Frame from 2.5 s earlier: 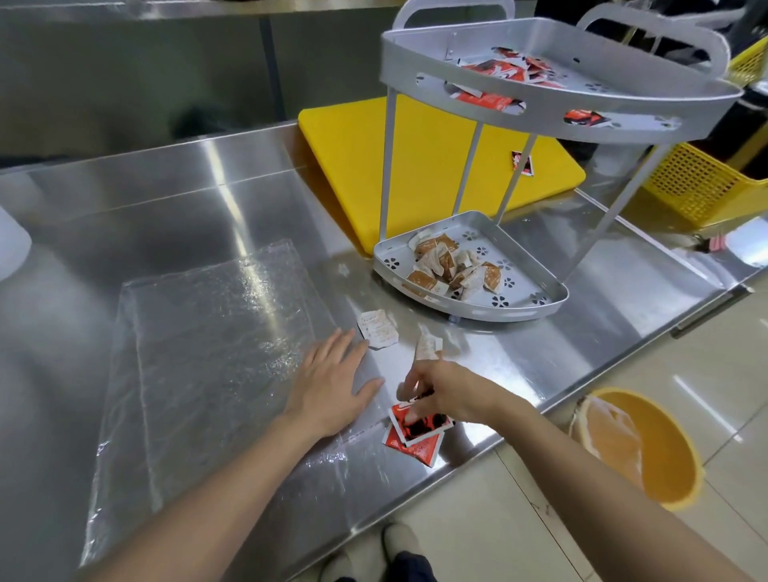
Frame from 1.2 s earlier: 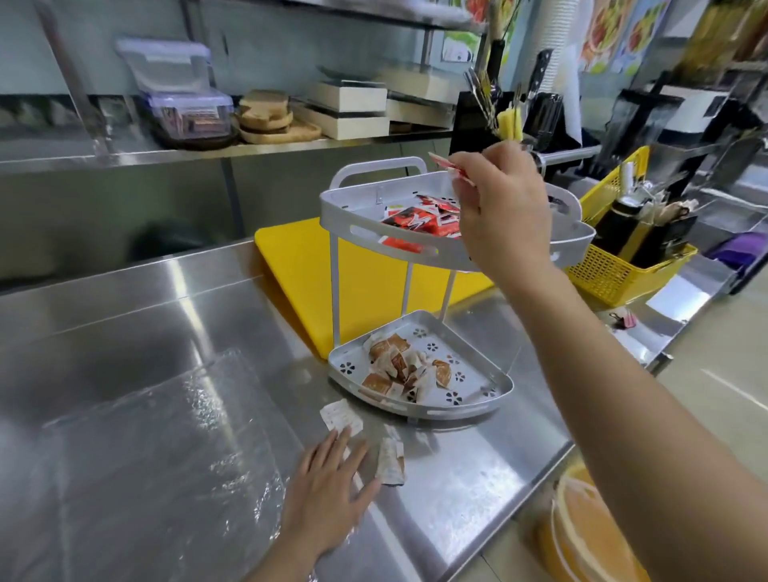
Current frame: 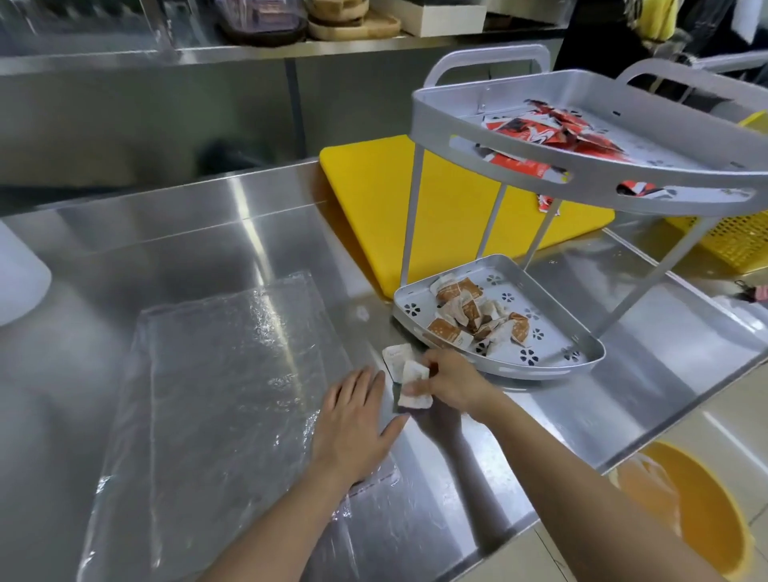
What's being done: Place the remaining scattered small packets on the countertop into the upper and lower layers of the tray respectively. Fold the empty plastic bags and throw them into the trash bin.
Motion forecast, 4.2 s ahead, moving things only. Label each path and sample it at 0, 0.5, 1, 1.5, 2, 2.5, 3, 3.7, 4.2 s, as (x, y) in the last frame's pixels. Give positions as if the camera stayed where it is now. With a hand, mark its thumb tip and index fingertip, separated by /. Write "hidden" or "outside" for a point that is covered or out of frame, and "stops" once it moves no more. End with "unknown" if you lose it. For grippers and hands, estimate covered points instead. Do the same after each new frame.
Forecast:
white and brown tea bag: (415, 385) (404, 388) (414, 370) (435, 303) hidden hidden hidden hidden hidden
white tea bag: (398, 360) (395, 364) (414, 345) (430, 294) hidden hidden hidden hidden hidden
clear plastic bag: (228, 426) (228, 426) (228, 426) (228, 426) (228, 426) (219, 445) (225, 450) (232, 454) (234, 458)
left hand: (401, 412)/(375, 385) (404, 407)/(377, 378) (397, 408)/(383, 365) (398, 402)/(382, 363) (196, 405)/(141, 375) (165, 435)/(143, 454) (167, 454)/(165, 449) (152, 460)/(156, 461) (149, 465)/(150, 459)
right hand: (404, 391)/(417, 381) (393, 385)/(402, 347) (400, 360)/(417, 349) (420, 298)/(435, 279) (313, 383)/(352, 355) (312, 387)/(327, 379) (315, 383)/(332, 391) (323, 373)/(329, 384) (324, 374)/(327, 384)

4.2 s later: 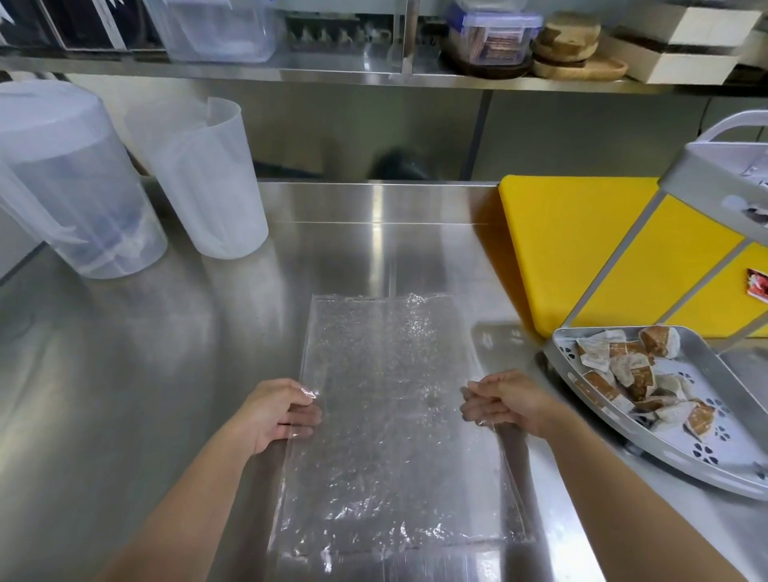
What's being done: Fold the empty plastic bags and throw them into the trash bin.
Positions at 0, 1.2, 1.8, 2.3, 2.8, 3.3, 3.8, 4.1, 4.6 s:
clear plastic bag: (394, 426) (425, 428) (418, 420) (427, 379) (424, 390) (444, 401) (462, 449) (484, 455) (463, 410)
left hand: (310, 403)/(314, 398) (347, 393)/(338, 365) (379, 318)/(389, 299) (279, 278)/(332, 301) (382, 372)/(382, 369) (381, 374)/(387, 366) (362, 385)/(396, 401) (390, 364)/(387, 340) (441, 375)/(437, 358)
right hand: (465, 384)/(462, 394) (517, 377)/(508, 377) (478, 371)/(467, 341) (492, 350)/(504, 341) (476, 373)/(476, 364) (497, 398)/(487, 389) (537, 391)/(527, 387) (523, 408)/(501, 349) (489, 349)/(531, 297)

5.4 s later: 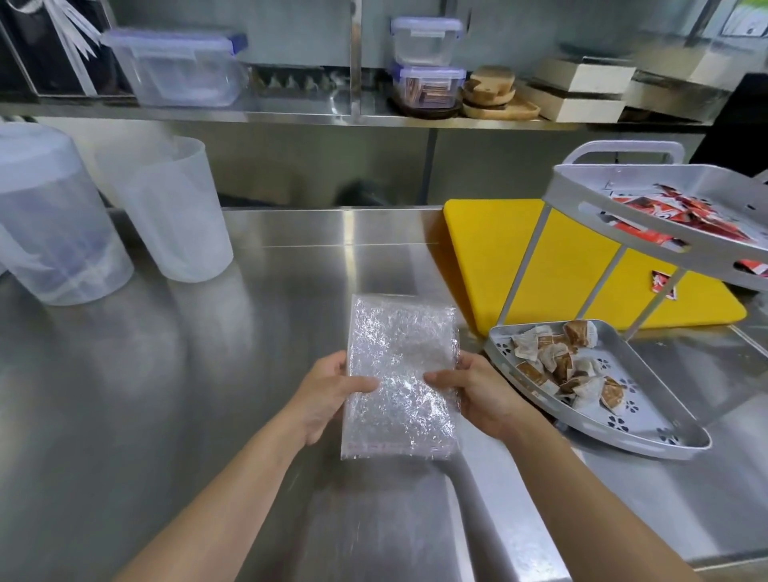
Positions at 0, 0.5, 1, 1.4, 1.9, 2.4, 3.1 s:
clear plastic bag: (401, 378) (408, 433) (438, 460) (503, 458) outside outside outside
left hand: (383, 382)/(376, 370) (361, 397)/(363, 393) (411, 475)/(411, 453) (484, 481)/(471, 460) outside outside outside
right hand: (422, 383)/(415, 366) (449, 413)/(429, 408) (487, 453)/(470, 428) (538, 493)/(545, 467) outside outside outside

